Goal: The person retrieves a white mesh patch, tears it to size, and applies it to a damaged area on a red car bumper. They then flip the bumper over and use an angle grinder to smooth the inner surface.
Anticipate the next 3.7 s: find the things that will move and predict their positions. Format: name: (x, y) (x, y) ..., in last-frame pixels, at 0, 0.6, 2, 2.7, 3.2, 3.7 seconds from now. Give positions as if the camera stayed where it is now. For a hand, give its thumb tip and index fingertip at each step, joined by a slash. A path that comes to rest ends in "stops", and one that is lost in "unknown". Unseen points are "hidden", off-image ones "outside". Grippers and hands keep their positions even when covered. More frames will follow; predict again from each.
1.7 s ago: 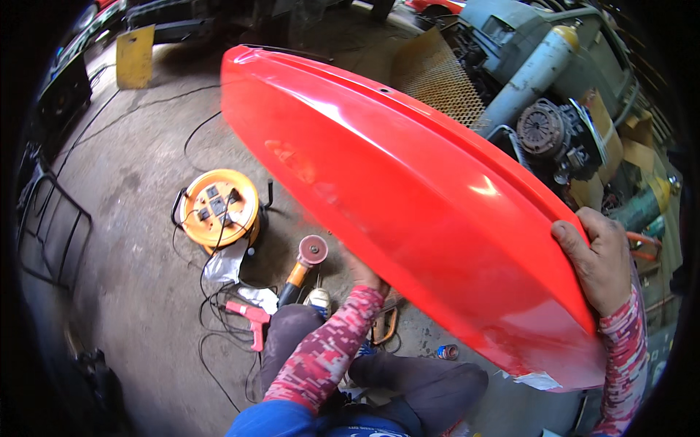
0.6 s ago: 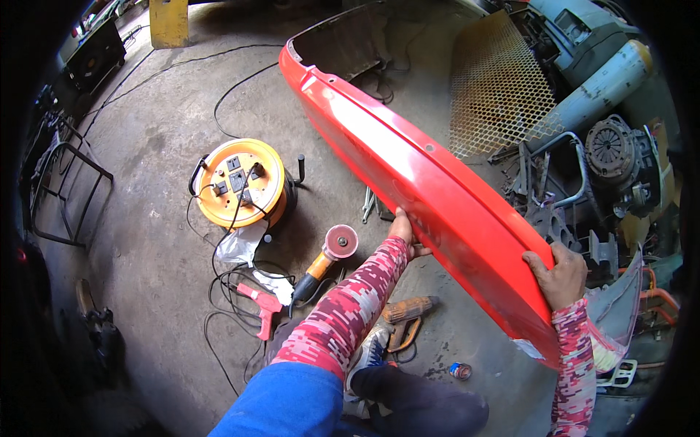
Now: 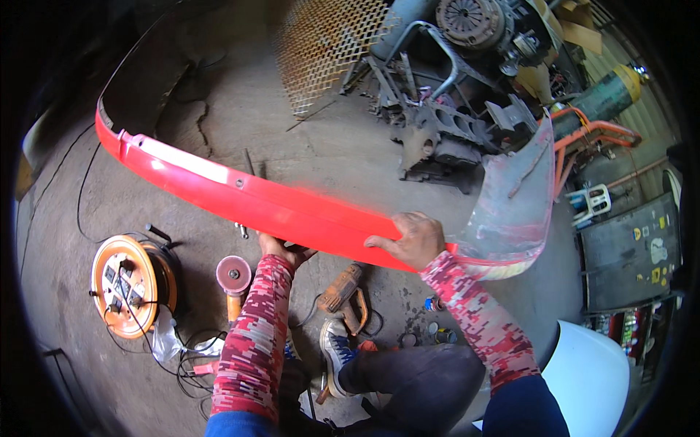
red car bumper: (317, 219) (326, 233) (310, 224) (326, 223) (328, 245) (348, 266)
orange heat gun: (343, 290) (343, 290) (343, 290) (343, 290) (343, 290) (319, 306)
left hand: (262, 210)/(290, 216) (272, 223)/(291, 233) (331, 321)/(317, 302) (319, 306)/(305, 291) (340, 318)/(326, 321) (318, 321)/(302, 322)
right hand: (367, 242)/(397, 225) (367, 249)/(390, 239) (390, 244)/(407, 228) (505, 263)/(512, 268) (506, 255)/(508, 264) (501, 250)/(507, 252)

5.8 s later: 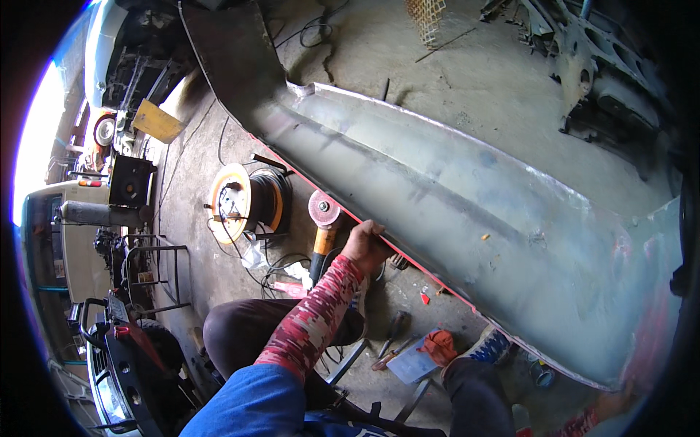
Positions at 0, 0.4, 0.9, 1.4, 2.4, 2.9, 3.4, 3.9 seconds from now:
red car bumper: (427, 202) (464, 223) (471, 223) (477, 207) (547, 235) (549, 243) (496, 199) (459, 184)
left hand: (379, 227)/(393, 216) (378, 240)/(391, 242) (420, 246)/(425, 250) (397, 207)/(412, 210) (397, 204)/(417, 197) (397, 202)/(415, 197) (404, 198)/(424, 193) (406, 221)/(413, 218)
right hand: (633, 378)/(639, 376) (624, 376)/(630, 373) (620, 380)/(630, 380) (633, 366)/(643, 367) (648, 333)/(658, 325) (657, 316)/(663, 317) (667, 326)/(666, 325) (647, 340)/(660, 347)

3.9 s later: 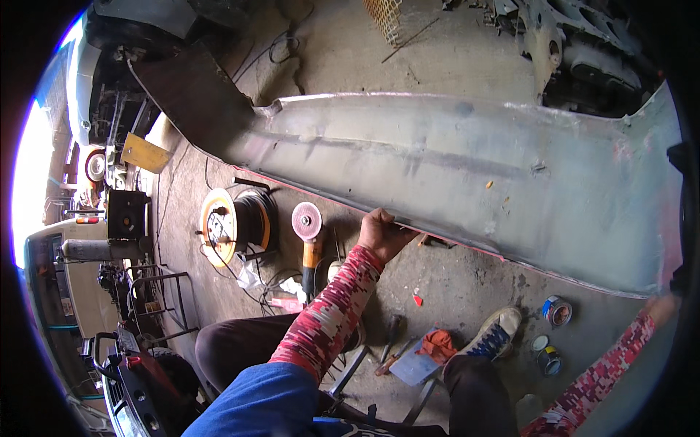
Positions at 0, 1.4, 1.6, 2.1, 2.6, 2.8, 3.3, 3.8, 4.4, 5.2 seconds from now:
red car bumper: (437, 169) (450, 181) (439, 187) (431, 180) (421, 186) (426, 181) (547, 219) (560, 231) (564, 237) (563, 241)
orange angle grinder: (311, 249) (311, 249) (311, 249) (311, 249) (311, 249) (311, 249) (311, 249) (315, 264) (296, 262) (296, 262)
left hand: (390, 214)/(397, 211) (404, 228)/(415, 231) (349, 226)/(376, 228) (373, 219)/(382, 220) (363, 233)/(374, 252) (305, 257)/(293, 250) (318, 262)/(312, 258) (329, 276)/(320, 273) (276, 237)/(286, 235) (501, 355)/(514, 322)

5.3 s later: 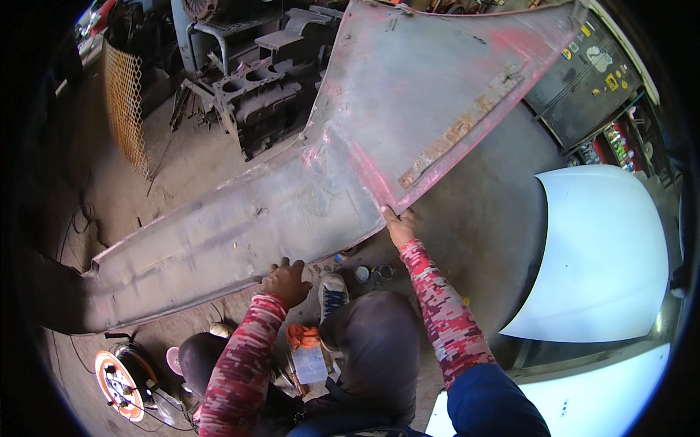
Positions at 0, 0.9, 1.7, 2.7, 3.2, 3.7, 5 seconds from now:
red car bumper: (290, 213) (290, 209) (296, 202) (303, 204) (303, 205) (298, 206) (311, 206)
left hand: (308, 289)/(297, 270) (303, 266)/(302, 270) (389, 195)/(386, 180) (405, 194)/(404, 191) (406, 193)/(405, 190) (406, 192)/(405, 192) (404, 195)/(400, 184)
right hand: (382, 209)/(386, 202) (420, 149)/(426, 150) (426, 160)/(425, 164) (426, 171)/(425, 172) (429, 170)/(426, 172) (441, 164)/(429, 175) (432, 161)/(418, 172)

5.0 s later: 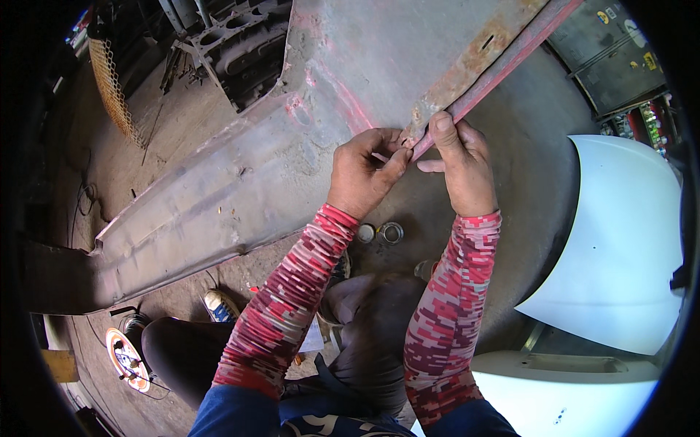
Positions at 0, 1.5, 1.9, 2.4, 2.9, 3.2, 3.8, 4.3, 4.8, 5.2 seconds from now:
red car bumper: (268, 175) (271, 157) (227, 168) (177, 195) (172, 206) (191, 195) (197, 213) (211, 197) (216, 199) (220, 198)
left hand: (402, 154)/(398, 138) (405, 157)/(403, 140) (476, 1)/outside outside outside outside (218, 292)/(208, 290) (206, 297)/(201, 287) stops
right hand: (437, 109)/(420, 124) (417, 114)/(421, 127) (412, 109)/(420, 121) (409, 113)/(420, 126) (406, 111)/(415, 121) (412, 118)/(420, 142) (430, 86)/(440, 116) (453, 76)/(469, 92) (459, 74)/(479, 84) (460, 77)/(481, 81)

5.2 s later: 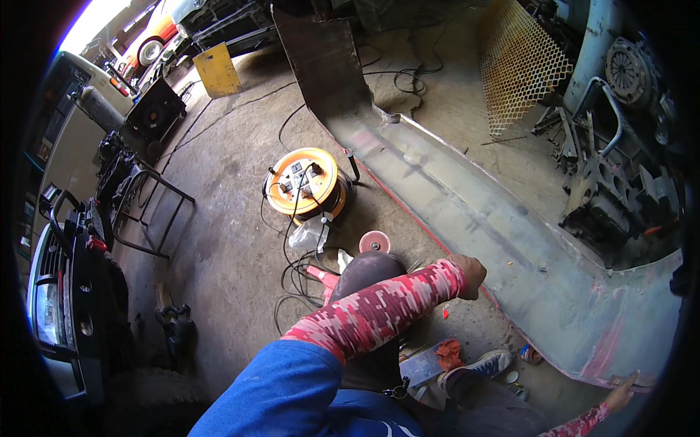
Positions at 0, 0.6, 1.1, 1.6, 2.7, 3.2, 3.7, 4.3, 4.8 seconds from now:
red car bumper: (492, 240) (563, 297) (562, 298) (552, 293) (555, 294) (561, 299) (565, 300) (564, 298) (553, 292)
left hand: (471, 298)/(469, 280) (457, 291)/(461, 270) stops

